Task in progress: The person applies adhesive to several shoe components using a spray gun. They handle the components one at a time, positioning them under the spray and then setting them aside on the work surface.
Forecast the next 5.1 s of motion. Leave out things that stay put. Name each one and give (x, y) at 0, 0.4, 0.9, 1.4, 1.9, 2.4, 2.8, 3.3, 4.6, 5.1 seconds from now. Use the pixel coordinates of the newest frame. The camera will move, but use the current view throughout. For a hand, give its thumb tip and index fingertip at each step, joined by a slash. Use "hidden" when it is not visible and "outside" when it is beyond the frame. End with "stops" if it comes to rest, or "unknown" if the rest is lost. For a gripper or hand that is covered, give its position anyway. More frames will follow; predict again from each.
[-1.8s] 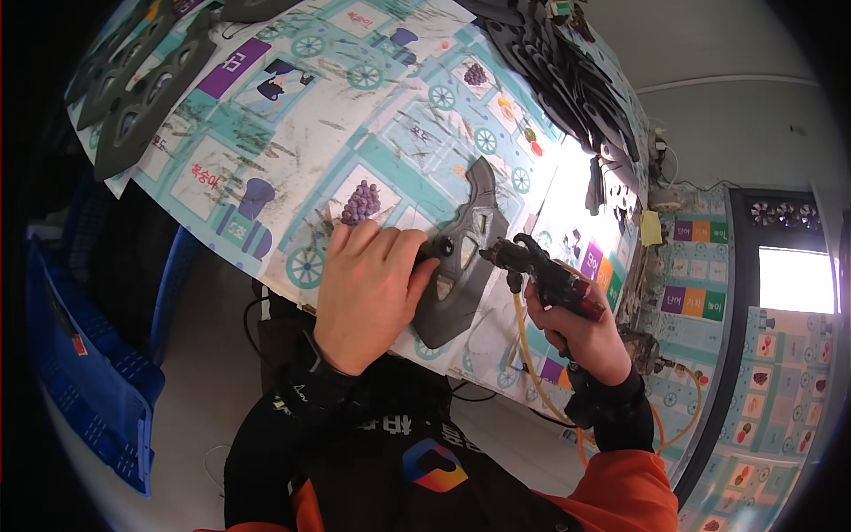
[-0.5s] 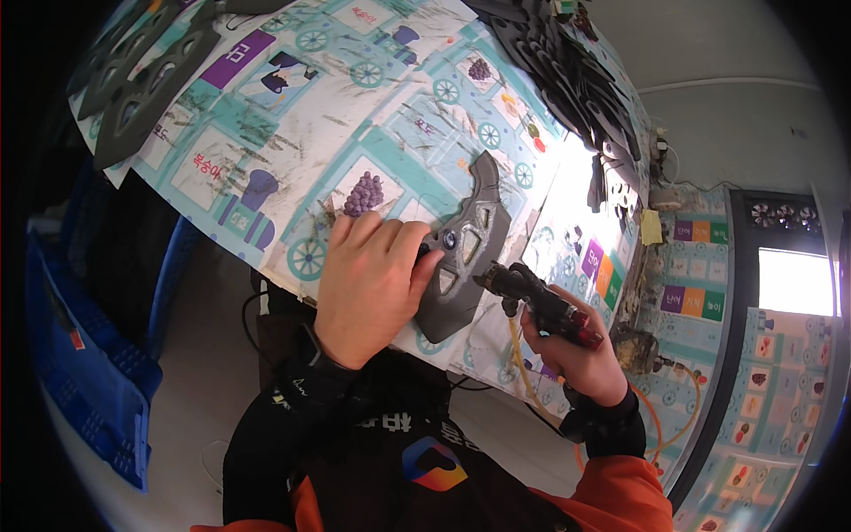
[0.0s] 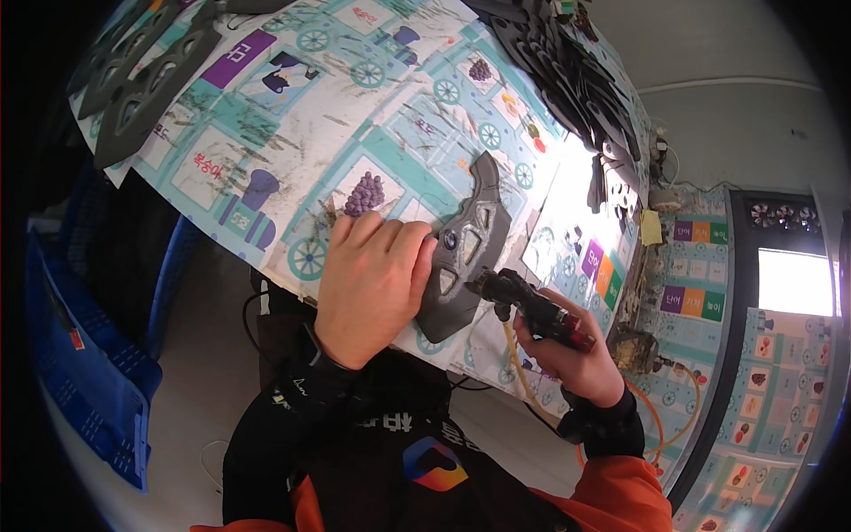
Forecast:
black and red spray gun: (532, 307) (522, 303) (518, 325) (561, 305) (563, 278) (569, 296) stops
gray shoe piece with cutouts: (468, 250) (470, 249) (470, 249) (460, 242) (459, 236) (441, 177) (64, 187) hidden hidden hidden
gray shoe piece with cutouts: hidden hidden hidden hidden hidden hidden hidden hidden (598, 170) (652, 187)
left hand: (430, 246)/(424, 233) (422, 246)/(424, 231) (422, 247)/(425, 234) (422, 253)/(420, 237) (437, 254)/(441, 228) (357, 220)/(350, 193) unknown
right hand: (526, 346)/(524, 301) (516, 346)/(509, 309) (519, 360)/(511, 338) (565, 348)/(568, 303) (570, 319)/(593, 287) (540, 340)/(547, 328) (543, 340)/(550, 327) (538, 333)/(549, 322) (524, 362)/(540, 358) (525, 366)/(540, 364)

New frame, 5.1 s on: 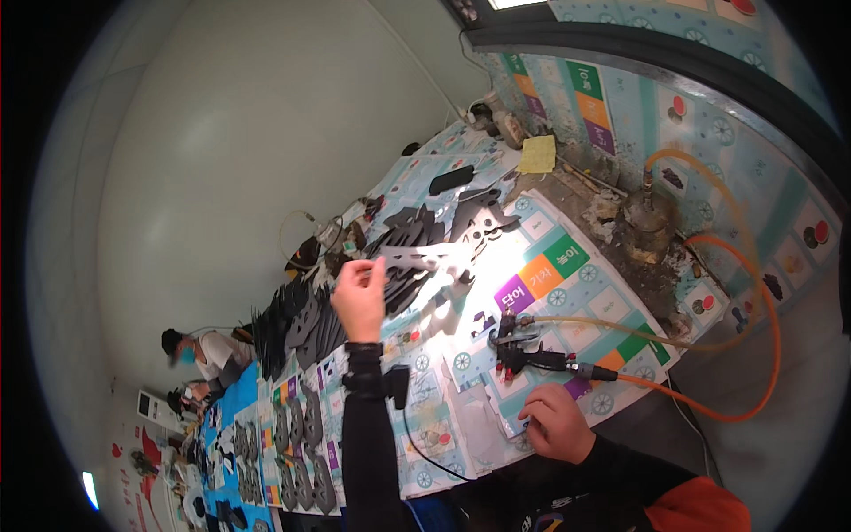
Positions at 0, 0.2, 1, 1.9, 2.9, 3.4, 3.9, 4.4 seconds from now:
black and red spray gun: (529, 354) (529, 354) (519, 337) (438, 432) (436, 440) (444, 433) (449, 417) (453, 397)
gray shoe piece with cutouts: (423, 258) (364, 348) (426, 428) stops
left hand: (378, 262)/(373, 267) (304, 332)/(293, 320) (424, 456)/(398, 453) (426, 446)/(413, 436) stops
right hand: (535, 422)/(528, 417) (536, 419)/(528, 415) (555, 359)/(534, 320) (460, 445)/(462, 432) (459, 447)/(453, 437) (468, 441)/(461, 430) (474, 428)/(463, 408) (480, 414)/(469, 385)

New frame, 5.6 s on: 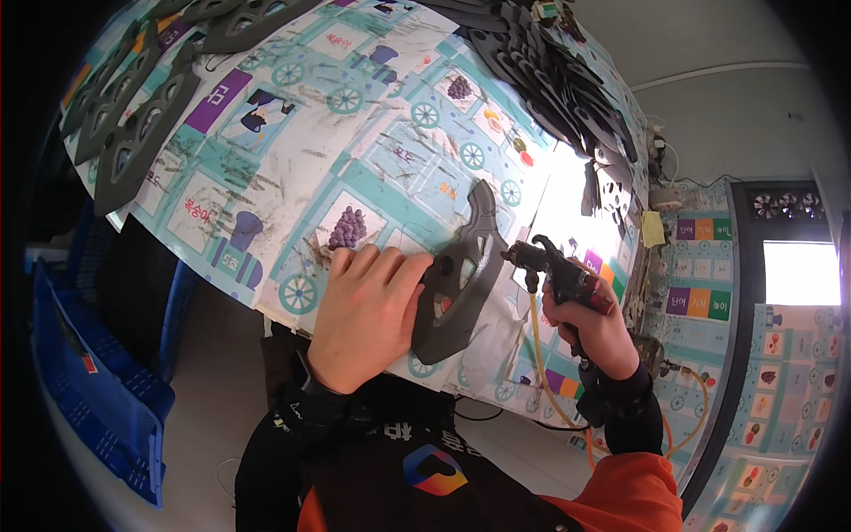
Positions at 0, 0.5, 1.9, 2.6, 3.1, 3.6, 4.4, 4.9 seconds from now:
black and red spray gun: (558, 273) (555, 269) (545, 289) (533, 317) (526, 324) (516, 327) (557, 316) (568, 292)
left hand: (412, 288)/(426, 261) (411, 289)/(425, 262) (412, 289)/(426, 260) (413, 287)/(426, 258) (413, 289)/(424, 257) (410, 286)/(426, 260) (410, 296)/(423, 266) (396, 285)/(408, 259)
right hand: (555, 311)/(545, 275) (548, 309)/(542, 262) (536, 328)/(528, 301) (528, 357)/(526, 310) (523, 364)/(521, 315) (516, 366)/(509, 329) (555, 360)/(562, 309) (563, 312)/(580, 294)

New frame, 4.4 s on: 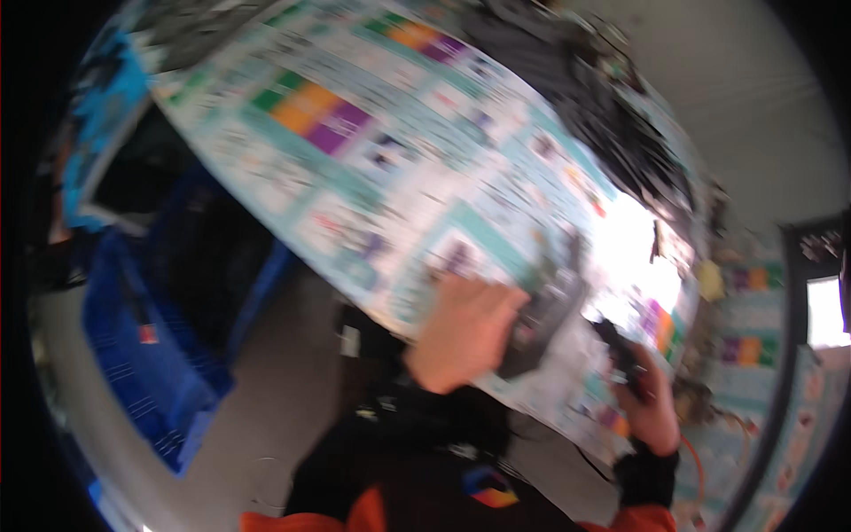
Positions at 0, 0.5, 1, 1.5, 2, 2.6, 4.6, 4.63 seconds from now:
black and red spray gun: (622, 356) (634, 342) (624, 349) (621, 348) (622, 350) (621, 349) (636, 383) (636, 383)
gray shoe piece with cutouts: (548, 309) (559, 298) (255, 144) (233, 91) stops
gray shoe piece with cutouts: hidden hidden hidden hidden hidden hidden (653, 245) (636, 242)
left hand: (508, 320)/(522, 297) (500, 308)/(513, 287) (211, 166)/(213, 145) (181, 125)/(166, 140) (221, 150)/(223, 156) (208, 122)/(208, 134) (716, 156)/(726, 147) (702, 156)/(714, 147)
right hand: (616, 396)/(627, 351) (628, 360)/(644, 344) (619, 372)/(639, 351) (613, 370)/(636, 351) (615, 373)/(636, 354) (612, 375)/(634, 353) (612, 420)/(633, 407) (616, 420)/(637, 406)

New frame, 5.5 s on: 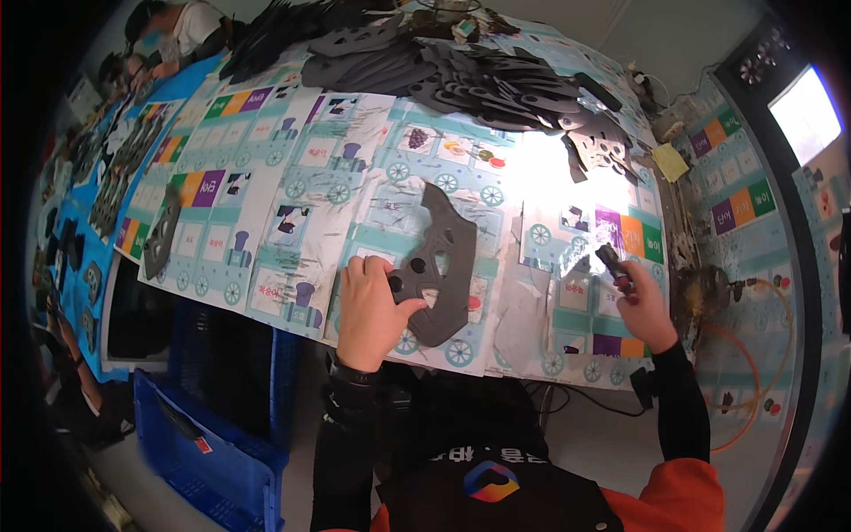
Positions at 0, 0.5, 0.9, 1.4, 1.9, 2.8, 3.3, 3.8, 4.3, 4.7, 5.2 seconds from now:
black and red spray gun: (606, 266) (552, 300) (523, 305) (519, 308) (519, 310) (516, 302) (525, 299) (533, 281) (530, 262) (538, 250) (534, 236)
gray shoe piece with cutouts: (440, 266) (460, 261) (458, 259) (457, 264) stops
left hand: (413, 300)/(387, 265) (433, 286)/(428, 253) (431, 295)/(425, 267) (435, 294)/(430, 275) stops
right hand: (618, 301)/(618, 264) (569, 335)/(543, 311) (533, 333)/(522, 321) (534, 337)/(515, 310) (536, 341)/(515, 311) (531, 331)/(520, 311) (537, 334)/(521, 302) (543, 316)/(535, 273) (538, 297)/(531, 275) (543, 287)/(533, 249) (542, 273)/(526, 247)

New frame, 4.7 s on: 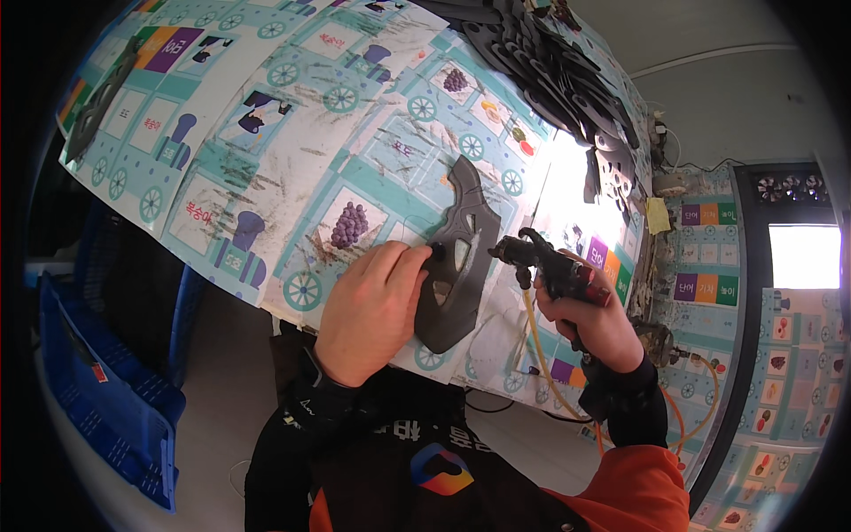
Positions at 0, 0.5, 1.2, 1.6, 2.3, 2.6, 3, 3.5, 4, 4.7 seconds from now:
black and red spray gun: (551, 269) (556, 254) (547, 245) (544, 256) (544, 270) (536, 267) (532, 276) (531, 303) (522, 305) (511, 316)
right hand: (543, 310)/(538, 262) (549, 296)/(537, 259) (538, 289)/(528, 245) (534, 298)/(526, 262) (535, 310)/(527, 275) (529, 309)/(521, 279) (522, 319)/(521, 274) (526, 344)/(526, 290) (517, 351)/(519, 295) (510, 357)/(502, 304)

